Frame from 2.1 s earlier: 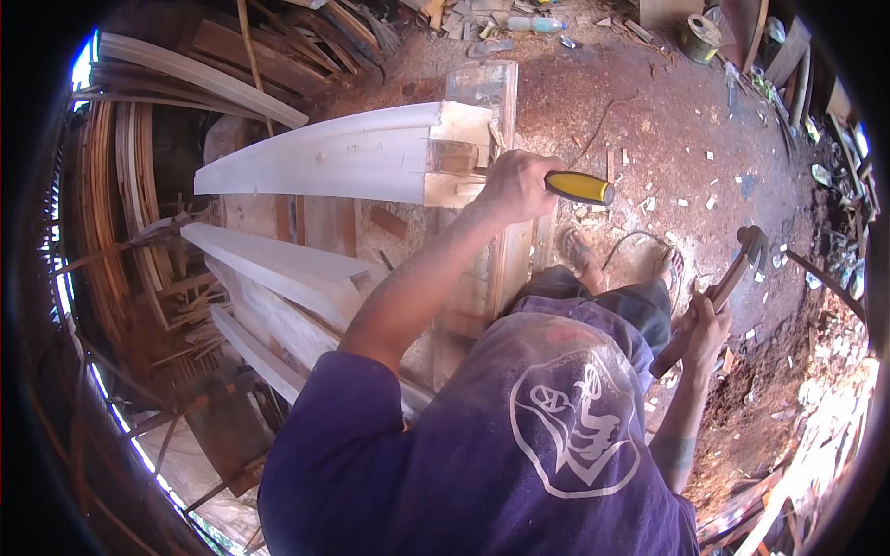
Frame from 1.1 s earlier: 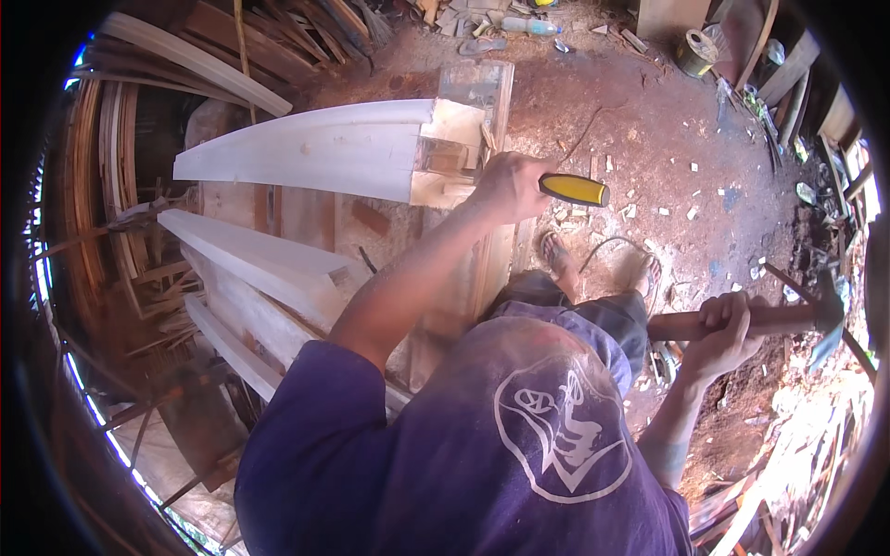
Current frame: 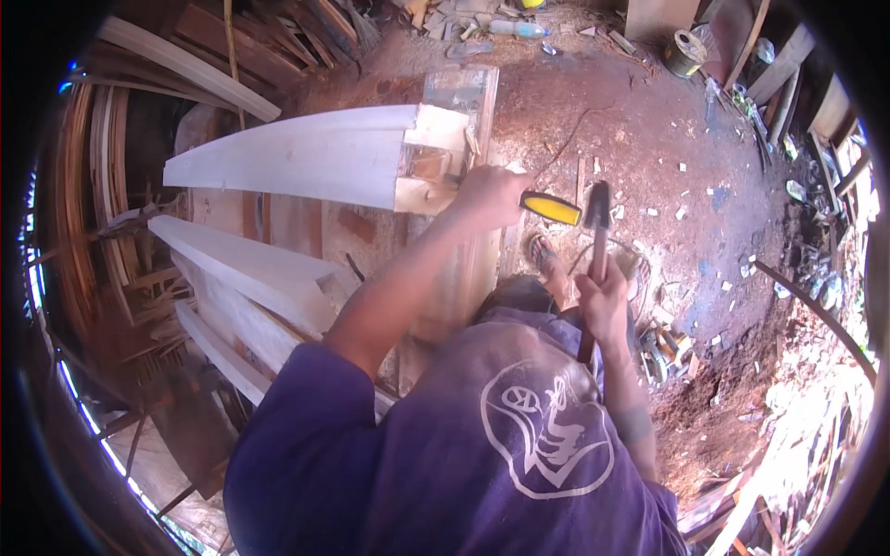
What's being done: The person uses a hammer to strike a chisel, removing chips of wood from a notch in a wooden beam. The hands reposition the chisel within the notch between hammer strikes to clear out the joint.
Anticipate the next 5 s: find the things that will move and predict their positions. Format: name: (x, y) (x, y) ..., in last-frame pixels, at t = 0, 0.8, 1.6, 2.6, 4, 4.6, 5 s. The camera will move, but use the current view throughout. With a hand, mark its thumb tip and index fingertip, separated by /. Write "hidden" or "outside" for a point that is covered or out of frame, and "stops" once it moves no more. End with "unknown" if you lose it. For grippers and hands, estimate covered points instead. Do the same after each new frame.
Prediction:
yellow and black handled chisel: (534, 203) (534, 199) (308, 150) (370, 166) (383, 161) (324, 184) (362, 159)
claw hammer with wooden handle: (598, 257) (591, 261) (698, 261) outside (600, 91) (589, 96) (453, 26)
left hand: (516, 203)/(524, 191) (516, 195)/(518, 189) (342, 139)/(345, 162) (408, 156)/(405, 174) (407, 138)/(401, 151) (356, 150)/(358, 175) (393, 142)/(387, 161)
right hand: (585, 276)/(592, 281) (573, 277)/(575, 276) (680, 259)/(685, 266) (390, 21)/outside (609, 124)/(611, 112) (591, 134)/(598, 128) (520, 64)/(519, 44)

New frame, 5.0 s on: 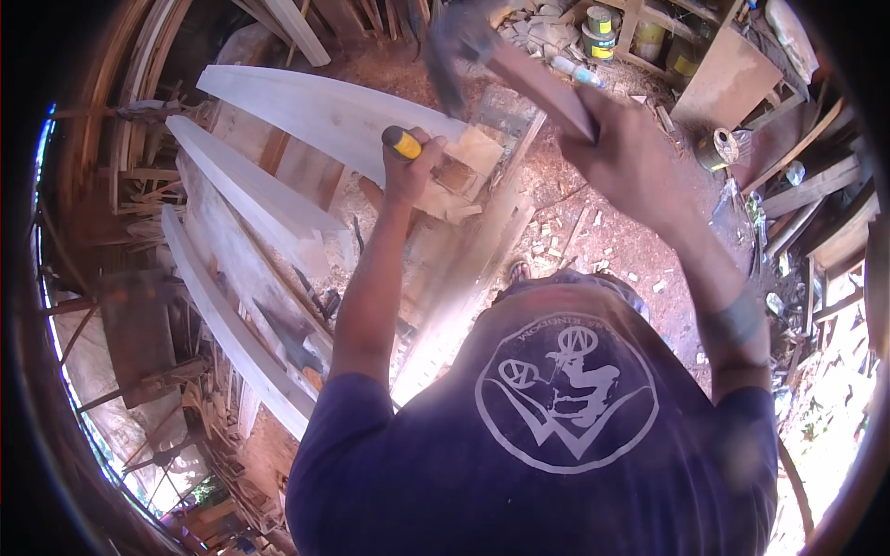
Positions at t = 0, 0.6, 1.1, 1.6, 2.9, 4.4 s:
yellow and black handled chisel: (407, 146) (406, 155) (401, 189) (410, 167) (411, 152) (415, 144)
claw hammer with wooden handle: (535, 83) (360, 1) (603, 140) (613, 140) (467, 126) (416, 50)
left hand: (439, 142)/(427, 156) (436, 147)/(430, 159) (436, 167)/(428, 183) (440, 143)/(429, 164) (436, 149)/(431, 154) (447, 129)/(439, 144)
right hand: (570, 133)/(576, 117) (452, 97)/(451, 30) (612, 182)/(615, 168) (614, 171)/(622, 160) (530, 165)/(524, 149) (493, 110)/(483, 71)

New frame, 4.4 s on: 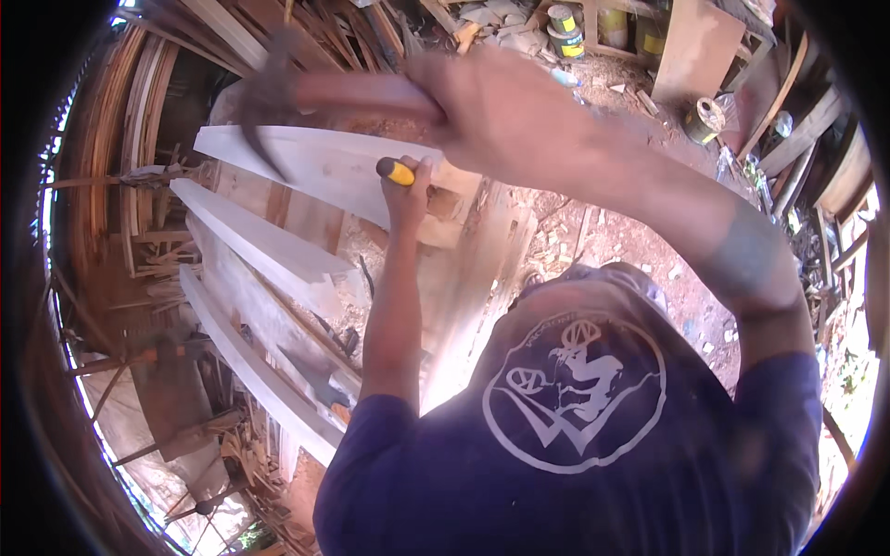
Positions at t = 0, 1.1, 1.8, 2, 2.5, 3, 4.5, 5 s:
yellow and black handled chisel: (402, 175) (409, 187) (393, 190) (399, 175) (399, 170) (405, 170) (416, 250) (531, 211)
claw hammer with wooden handle: (369, 95) (587, 141) (544, 159) (521, 133) (384, 127) (446, 164) (629, 228) (639, 248)
left hand: (429, 156)/(425, 171) (434, 166)/(426, 187) (421, 170)/(417, 188) (427, 158)/(421, 178) (426, 155)/(420, 170) (428, 163)/(420, 160) (428, 209)/(428, 217) (534, 217)/(527, 208)
right hand: (449, 135)/(433, 100) (591, 176)/(603, 166) (560, 189)/(568, 180) (551, 166)/(557, 154) (464, 159)/(452, 131) (499, 177)/(489, 160) (617, 236)/(636, 250) (623, 254)/(632, 274)

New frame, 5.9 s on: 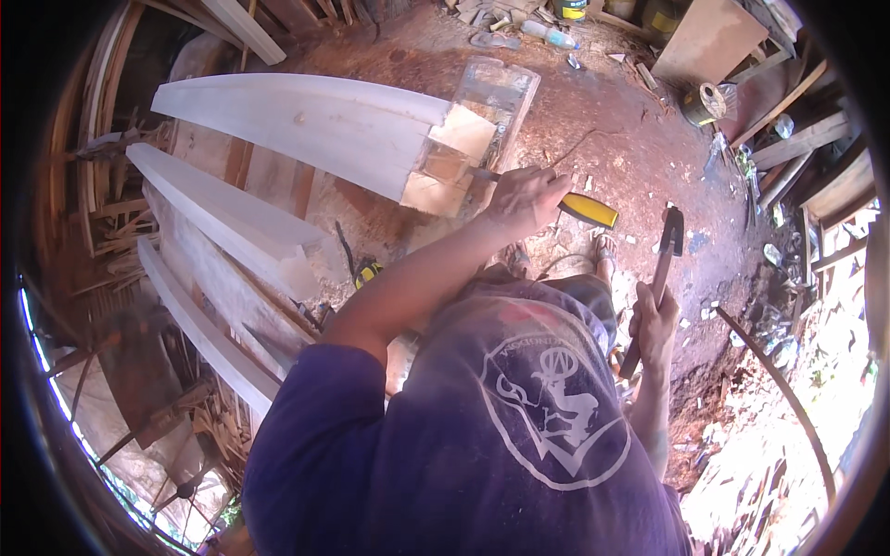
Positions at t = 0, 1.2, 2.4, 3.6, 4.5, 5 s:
yellow and black handled chisel: (570, 204) (551, 186) (462, 134) (559, 235) (542, 215) (519, 230)
claw hammer with wooden handle: (659, 278) (664, 313) (660, 343) (643, 322) (607, 287) (565, 274)
left hand: (554, 207)/(563, 190) (531, 183)/(535, 175) (478, 153)/(458, 147) (556, 244)/(565, 226) (533, 217)/(538, 205) (515, 226)/(523, 213)
right hand: (645, 282)/(642, 299) (641, 300)/(641, 315) (641, 340)/(642, 350) (626, 323)/(628, 330) (583, 310)/(584, 311) (566, 300)/(569, 288)

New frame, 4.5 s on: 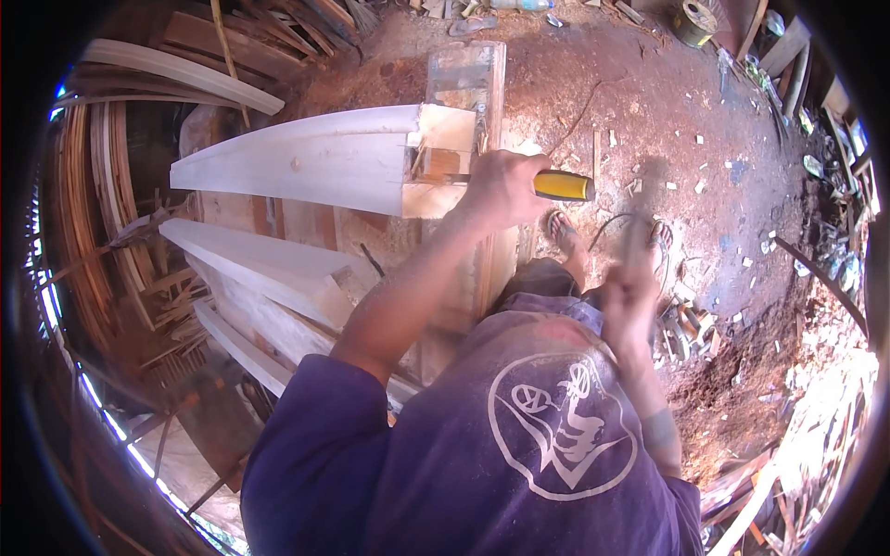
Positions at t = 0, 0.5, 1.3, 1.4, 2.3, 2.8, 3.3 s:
yellow and black handled chisel: (545, 183) (530, 206) (257, 168) (293, 167) (357, 169) (378, 177) (372, 174)
claw hammer with wooden handle: (637, 243) (591, 240) (716, 287) (713, 273) (329, 157) (390, 201) (448, 156)
left hand: (537, 189)/(538, 175) (524, 203)/(529, 187) (290, 146)/(281, 166) (324, 148)/(312, 169) (403, 155)/(393, 176) (407, 162)/(409, 160) (402, 170)/(399, 168)
right hand: (617, 275)/(618, 276) (599, 268)/(600, 254) (691, 291)/(695, 298) (687, 283)/(691, 290) (426, 178)/(422, 123) (461, 193)/(430, 150) (542, 200)/(527, 161)

